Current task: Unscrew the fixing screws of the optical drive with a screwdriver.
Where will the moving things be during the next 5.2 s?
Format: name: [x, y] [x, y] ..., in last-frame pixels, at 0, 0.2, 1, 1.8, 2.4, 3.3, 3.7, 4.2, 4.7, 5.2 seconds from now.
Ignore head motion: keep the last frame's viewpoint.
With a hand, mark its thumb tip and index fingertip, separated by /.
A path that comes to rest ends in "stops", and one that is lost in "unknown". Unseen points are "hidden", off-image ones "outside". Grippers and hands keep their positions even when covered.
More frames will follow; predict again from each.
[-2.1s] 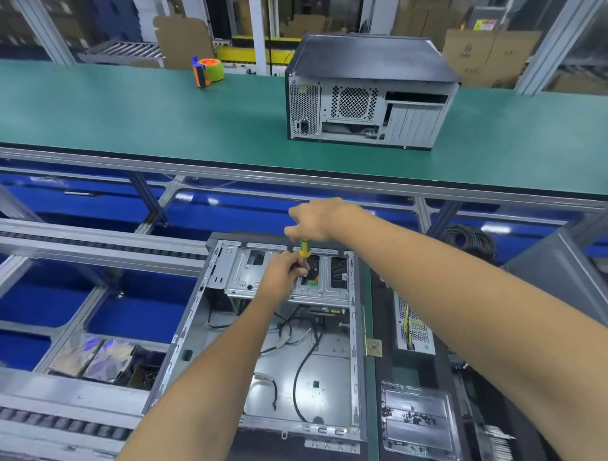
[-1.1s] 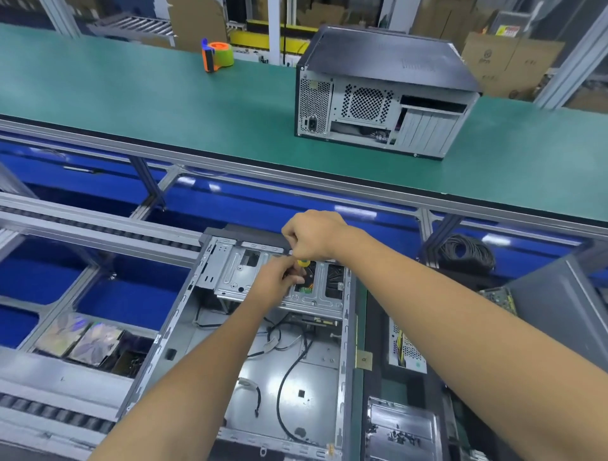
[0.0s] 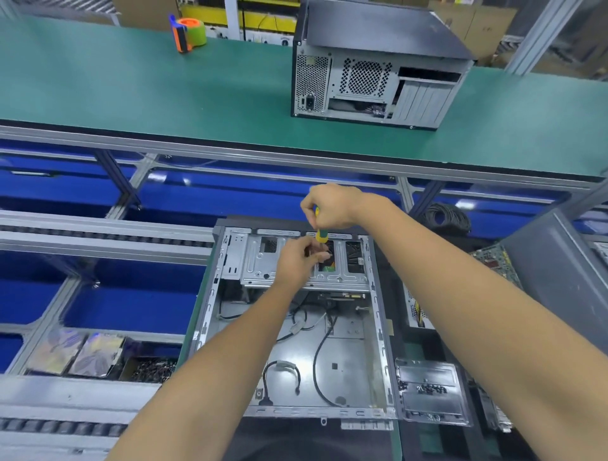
right hand: [326, 215]/[320, 225] [318, 223]/[308, 220] [325, 218]/[322, 230] [330, 221]/[314, 224] [326, 212]/[322, 217] [337, 216]/[313, 217] [312, 203]/[324, 204] [317, 223]/[311, 211] [319, 209]/[320, 209] [312, 201]/[330, 203]

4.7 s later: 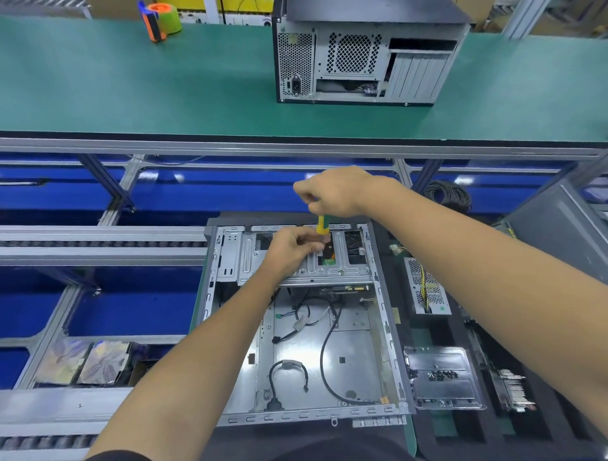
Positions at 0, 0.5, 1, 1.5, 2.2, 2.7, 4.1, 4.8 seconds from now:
left hand: [319, 250]/[323, 240] [326, 251]/[316, 243] [321, 249]/[323, 244] [332, 251]/[317, 246] [319, 260]/[314, 251] [320, 258]/[318, 249] stops
right hand: [314, 201]/[315, 201] [306, 193]/[324, 193] [325, 218]/[310, 210] [300, 198]/[324, 202] [306, 206]/[315, 209] [323, 208]/[328, 208] [320, 201]/[324, 196] [337, 211]/[322, 211]

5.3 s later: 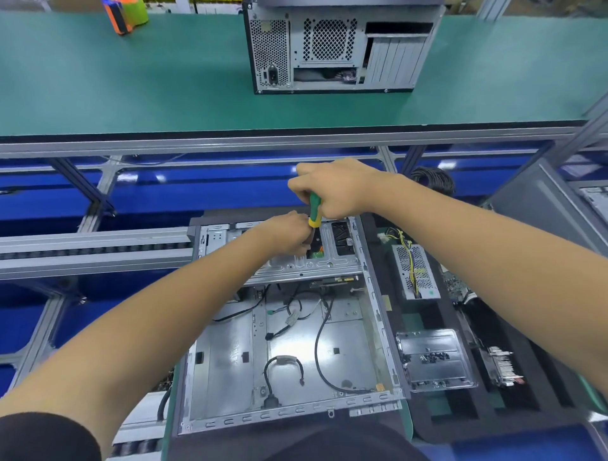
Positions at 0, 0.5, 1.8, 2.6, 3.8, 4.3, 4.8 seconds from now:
green and yellow screwdriver: [314, 220] [325, 222] [314, 231] [311, 234] [313, 243] stops
left hand: [305, 242]/[300, 240] [307, 237]/[305, 238] [311, 252]/[308, 252] [310, 255]/[307, 254] [310, 258]/[312, 257] [316, 264]/[306, 260] [319, 267]/[307, 261]
right hand: [326, 204]/[312, 201] [336, 204]/[322, 202] [317, 213]/[316, 205] [314, 214]/[312, 208] [300, 216]/[316, 221] [299, 213]/[314, 217] [302, 219]/[310, 222]

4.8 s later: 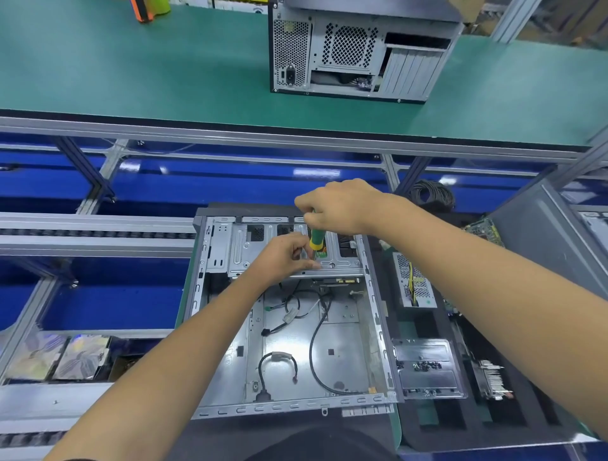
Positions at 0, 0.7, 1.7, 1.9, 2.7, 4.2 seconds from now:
left hand: [322, 267]/[311, 260] [318, 268]/[310, 257] [319, 268]/[312, 260] [319, 268]/[312, 258] [308, 264]/[311, 256] [306, 263]/[303, 258]
right hand: [312, 217]/[319, 221] [322, 229]/[304, 220] [321, 220]/[325, 221] [318, 232]/[306, 221] [329, 229]/[302, 219] [336, 224]/[316, 215]

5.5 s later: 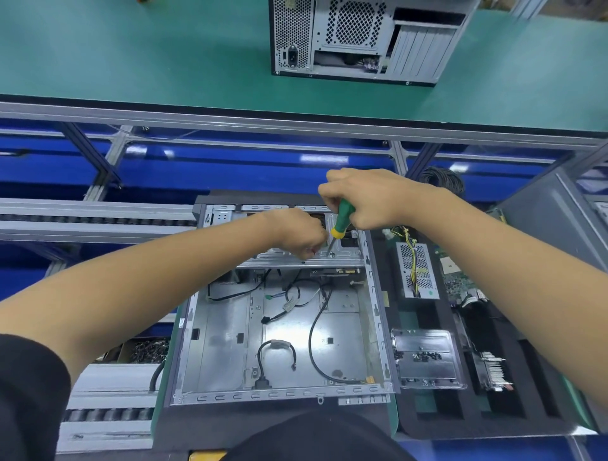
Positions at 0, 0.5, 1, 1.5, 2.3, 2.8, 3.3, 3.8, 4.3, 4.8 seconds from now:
green and yellow screwdriver: [339, 229] [343, 231] [343, 230] [342, 229] [342, 232] [332, 219] [325, 224] [323, 224] [318, 227] [317, 230]
left hand: [310, 250]/[310, 246] [303, 240]/[305, 242] [309, 246]/[306, 239] [309, 242]/[308, 240] [310, 248]/[308, 246] [317, 238]/[316, 233] [314, 248]/[314, 248] [313, 245]/[315, 248] [313, 255]/[312, 249] [308, 245]/[311, 243]
right hand: [359, 214]/[340, 211] [361, 214]/[343, 211] [360, 213]/[343, 210] [363, 212]/[345, 209] [361, 214]/[344, 211] [346, 202]/[341, 194] [331, 205]/[335, 199] [325, 203]/[334, 198] [315, 210]/[307, 202] [320, 204]/[312, 203]

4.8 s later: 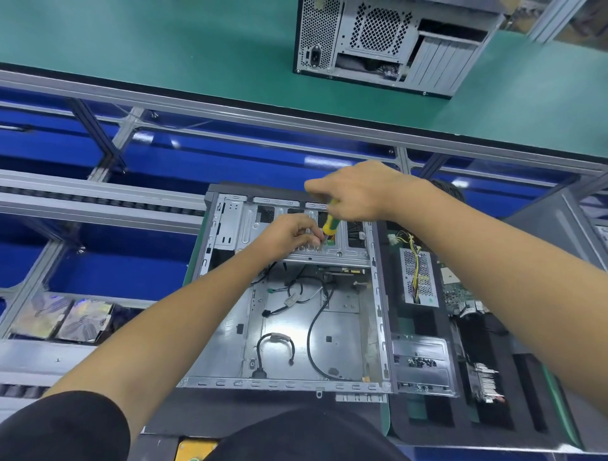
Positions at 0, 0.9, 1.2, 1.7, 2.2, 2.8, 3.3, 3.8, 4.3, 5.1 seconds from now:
green and yellow screwdriver: [330, 227] [331, 227] [334, 224] [329, 224] [330, 225] [333, 226] [353, 226] [358, 228] [361, 229] [364, 225]
left hand: [317, 242]/[319, 241] [321, 250]/[318, 239] [324, 257]/[322, 242] [325, 257]/[319, 244] [325, 257]/[319, 245] [321, 250]/[317, 246] [316, 242]/[313, 243] [319, 244]/[317, 237] [325, 247]/[324, 244] [316, 229]/[320, 223]
right hand: [336, 202]/[328, 200] [339, 202]/[327, 198] [335, 194]/[324, 187] [334, 212]/[316, 196] [339, 202]/[319, 197] [344, 218]/[337, 209] [360, 216]/[359, 209] [365, 218]/[364, 210] [366, 216]/[365, 208] [371, 214]/[372, 204]

